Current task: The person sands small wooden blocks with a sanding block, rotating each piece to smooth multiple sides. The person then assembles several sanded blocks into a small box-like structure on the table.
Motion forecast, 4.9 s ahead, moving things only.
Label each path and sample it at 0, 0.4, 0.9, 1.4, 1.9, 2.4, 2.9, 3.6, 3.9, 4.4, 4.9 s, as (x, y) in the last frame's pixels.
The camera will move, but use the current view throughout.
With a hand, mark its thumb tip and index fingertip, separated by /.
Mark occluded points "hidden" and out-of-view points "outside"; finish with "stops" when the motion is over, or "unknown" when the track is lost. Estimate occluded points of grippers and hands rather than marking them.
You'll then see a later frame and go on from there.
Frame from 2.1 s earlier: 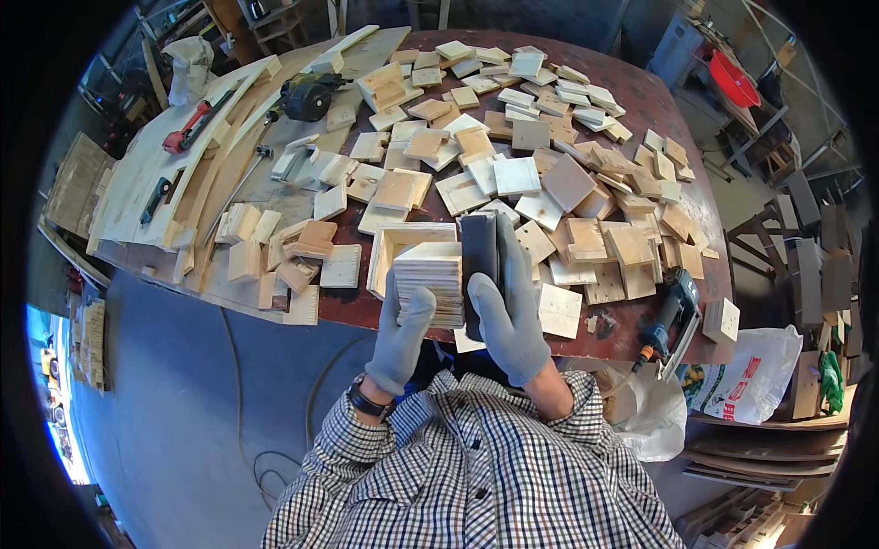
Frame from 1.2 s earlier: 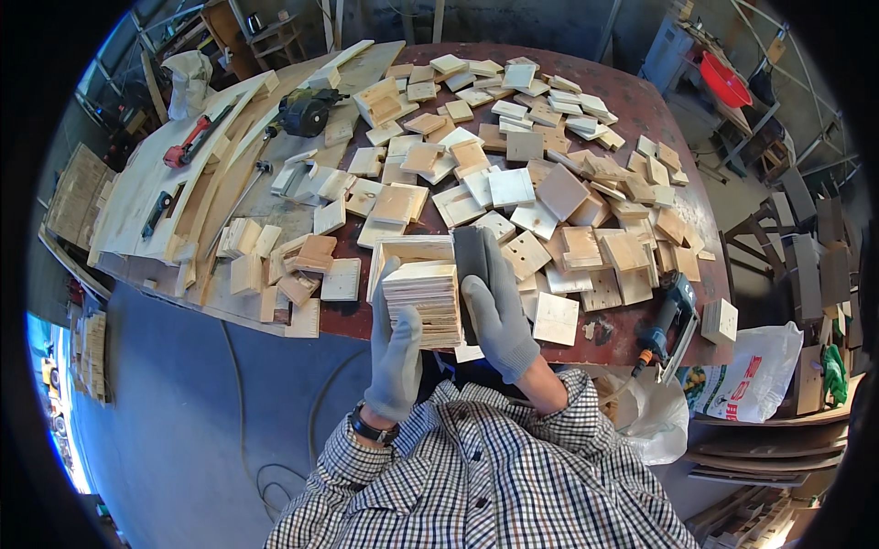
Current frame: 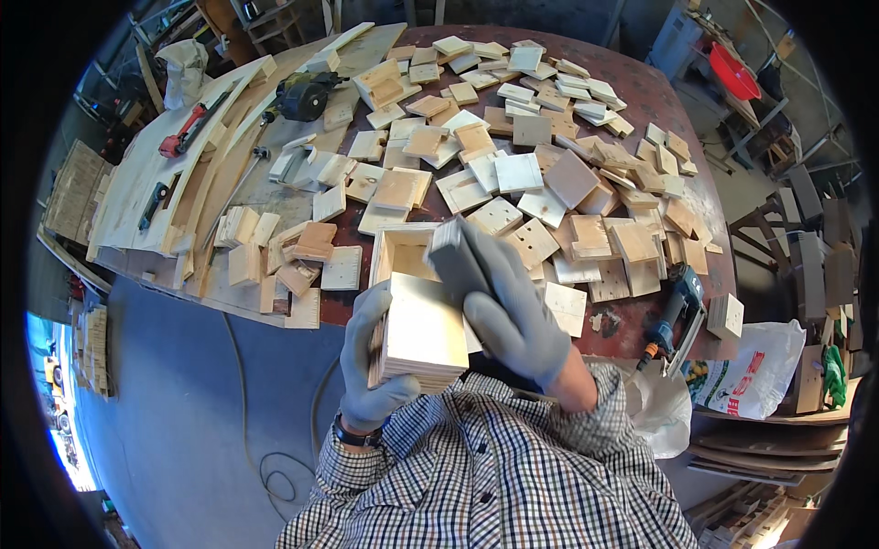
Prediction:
layered plywood block with square hole: (422, 331) (400, 333) (394, 297) (398, 281) (381, 279) (379, 278) (371, 284) (385, 296) (373, 296) (382, 289) (393, 303)
black sanding block: (459, 265) (475, 255) (452, 254) (478, 265) (482, 279) (414, 272) (393, 281) (438, 239) (416, 265) (425, 298) (443, 249)
left hand: (411, 390)/(382, 291) (362, 381)/(374, 284) (345, 308)/(389, 268) (333, 290)/(391, 258) (318, 291)/(375, 261) (410, 309)/(404, 259) (341, 281)/(392, 253) (348, 307)/(407, 269) (338, 301)/(390, 268) (373, 312)/(346, 274) (342, 314)/(348, 269)
right hand: (474, 303)/(474, 230) (484, 289)/(492, 215) (453, 292)/(482, 216) (479, 301)/(500, 233) (486, 312)/(496, 249) (428, 321)/(434, 232) (417, 329)/(407, 243) (445, 279)/(458, 200) (439, 314)/(445, 220) (444, 351)/(434, 280) (451, 292)/(456, 219)

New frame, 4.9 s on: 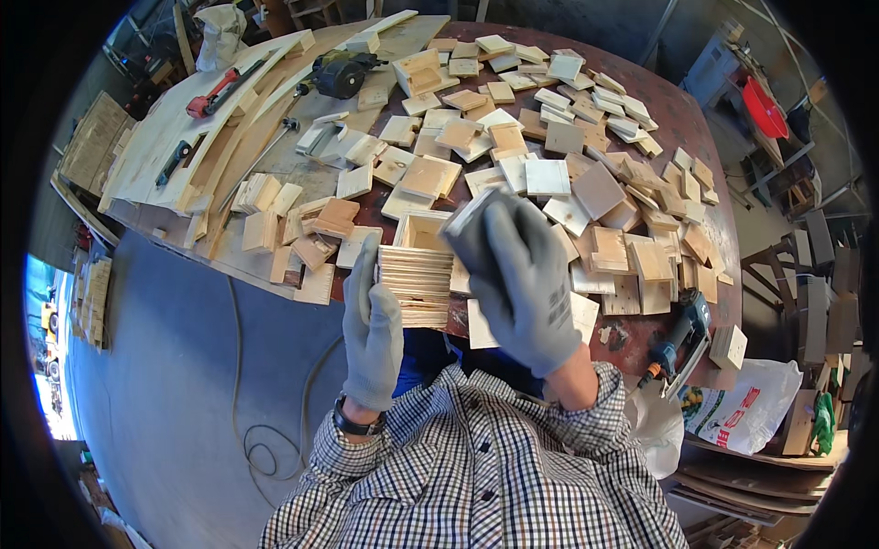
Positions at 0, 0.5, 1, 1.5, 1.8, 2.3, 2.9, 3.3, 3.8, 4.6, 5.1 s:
layered plywood block with square hole: (415, 287) (426, 280) (422, 295) (394, 290) (426, 303) (404, 314) (394, 325) (413, 314) (374, 286) (400, 306) (392, 314)
black sanding block: (475, 239) (477, 257) (456, 255) (428, 268) (538, 234) (531, 245) (457, 270) (512, 270) (520, 318) (471, 243) (482, 237)
left hand: (363, 291)/(373, 247) (420, 329)/(391, 233) (458, 315)/(399, 256) (439, 304)/(374, 250) (447, 334)/(371, 271) (440, 347)/(363, 293) (385, 330)/(378, 279) (434, 339)/(380, 267) (402, 329)/(366, 266) (357, 335)/(391, 279) (335, 333)/(385, 265)
right hand: (476, 283)/(492, 211) (474, 308)/(480, 230) (459, 299)/(476, 219) (431, 320)/(448, 237) (532, 249)/(562, 184) (531, 264)/(557, 203) (480, 333)/(484, 225) (517, 289)/(526, 214) (528, 361)/(535, 280) (473, 271)/(490, 212) (482, 264)/(500, 201)

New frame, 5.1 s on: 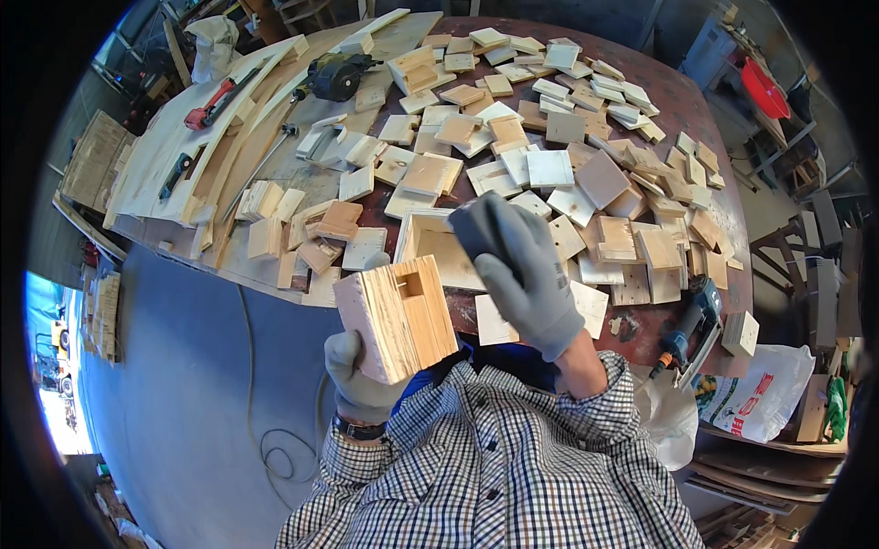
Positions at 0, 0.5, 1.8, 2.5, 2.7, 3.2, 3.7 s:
layered plywood block with square hole: (396, 318) (396, 281) (408, 288) (384, 301) (396, 297) (409, 301) (399, 301)
black sanding block: (481, 236) (434, 346) (480, 243) (442, 277) (481, 260) (460, 251) (504, 236)
left hand: (339, 340)/(386, 270) (357, 284)/(396, 265) (359, 288)/(393, 263) (361, 319)/(377, 273) (355, 318)/(371, 272) (358, 300)/(400, 271) (350, 296)/(401, 273)
right hand: (483, 263)/(497, 198) (464, 394)/(435, 310) (478, 278)/(498, 210) (466, 335)/(474, 230) (485, 281)/(495, 220) (467, 288)/(475, 206) (511, 258)/(524, 186)

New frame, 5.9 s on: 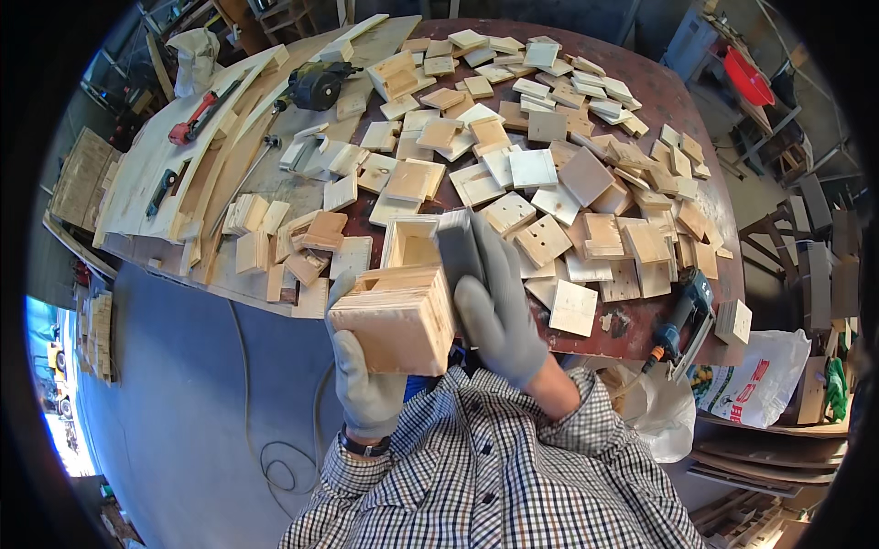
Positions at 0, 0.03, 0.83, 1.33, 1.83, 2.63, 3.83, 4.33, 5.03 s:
layered plywood block with square hole: (394, 318) (395, 326) (418, 353) (386, 309) (403, 305) (402, 326) (365, 295) (371, 301) (372, 305)
black sanding block: (460, 261) (463, 260) (473, 249) (479, 276) (459, 297) (429, 241) (407, 293) (438, 319) (410, 266)
left hand: (324, 339)/(346, 283) (319, 338)/(346, 286) (425, 415)/(340, 314) (411, 332)/(358, 285) (411, 380)/(357, 276) (331, 307)/(381, 276) (339, 311)/(344, 272) (357, 316)/(332, 283) (363, 315)/(337, 275)
right hand: (466, 295)/(482, 229) (470, 275)/(484, 219) (482, 274)/(487, 205) (500, 275)/(486, 224) (467, 292)/(452, 249) (440, 282)/(437, 203) (418, 334)/(382, 291) (441, 361)/(426, 316) (413, 316)/(392, 258)

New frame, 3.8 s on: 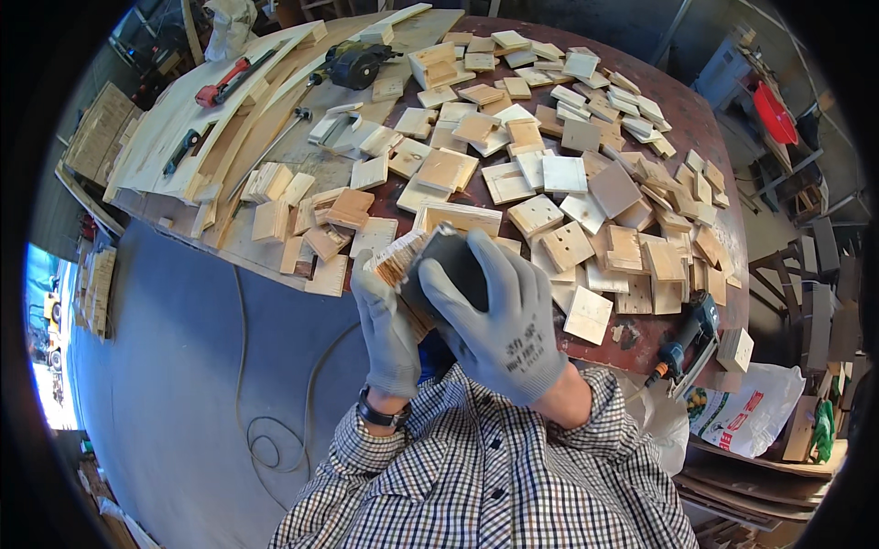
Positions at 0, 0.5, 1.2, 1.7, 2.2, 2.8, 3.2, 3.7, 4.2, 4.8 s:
layered plywood block with square hole: (398, 272) (401, 279) (403, 283) (398, 271) (390, 259) (388, 257) (404, 268) (408, 273) (396, 274) (374, 282)
black sanding block: (449, 274) (472, 305) (458, 248) (465, 236) (473, 257) (449, 266) (488, 271) (506, 259) (538, 259) (534, 280)
left hand: (373, 284)/(377, 247) (386, 292)/(362, 255) (396, 291)/(370, 248) (402, 282)/(370, 240) (402, 285)/(378, 243) (367, 273)/(407, 233) (338, 256)/(401, 238) (345, 267)/(409, 241) (354, 290)/(400, 247) (337, 266)/(407, 233)
right hand: (451, 317)/(427, 268) (466, 348)/(463, 301) (449, 298)/(445, 236) (454, 290)/(457, 220) (462, 312)/(462, 245) (444, 315)/(436, 273) (473, 308)/(487, 276) (493, 298)/(513, 257) (529, 301)/(568, 230) (527, 322)/(553, 248)

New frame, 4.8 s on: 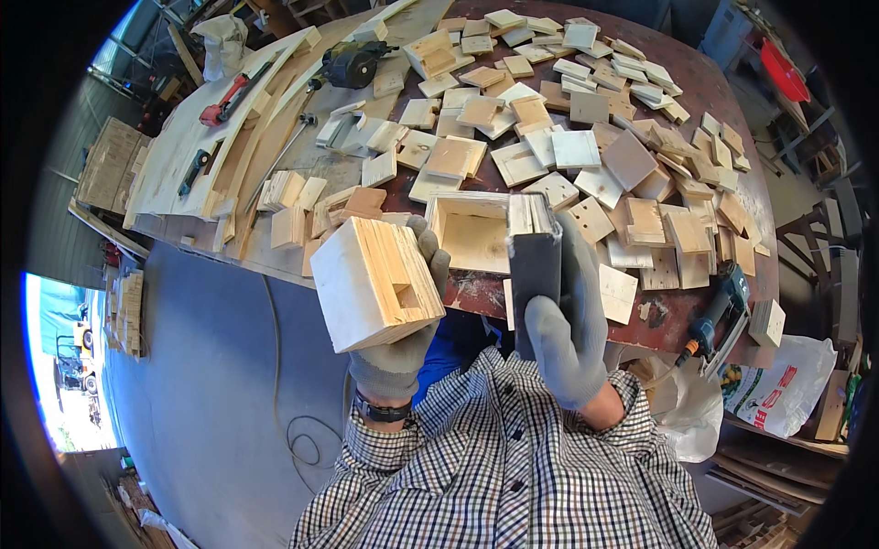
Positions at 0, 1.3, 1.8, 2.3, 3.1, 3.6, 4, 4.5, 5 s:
layered plywood block with square hole: (378, 284) (381, 301) (392, 329) (401, 327) (374, 300) (402, 292) (398, 272) (395, 293) (415, 311)
black sanding block: (534, 265) (471, 283) (465, 290) (466, 288) (434, 310) (451, 285) (509, 283) (514, 286) (503, 248)
left hand: (339, 273)/(405, 231) (435, 312)/(403, 264) (371, 307)/(404, 261) (410, 317)/(419, 262) (387, 298)/(418, 264) (362, 284)/(405, 261) (334, 273)/(386, 241) (326, 297)/(376, 251) (349, 305)/(408, 263)
right hand: (531, 310)/(552, 228) (454, 365)/(488, 236) (448, 390)/(469, 237) (445, 386)/(479, 236) (439, 382)/(451, 283) (450, 339)/(464, 255) (508, 331)/(519, 253) (516, 340)/(528, 261) (500, 312)/(515, 224)

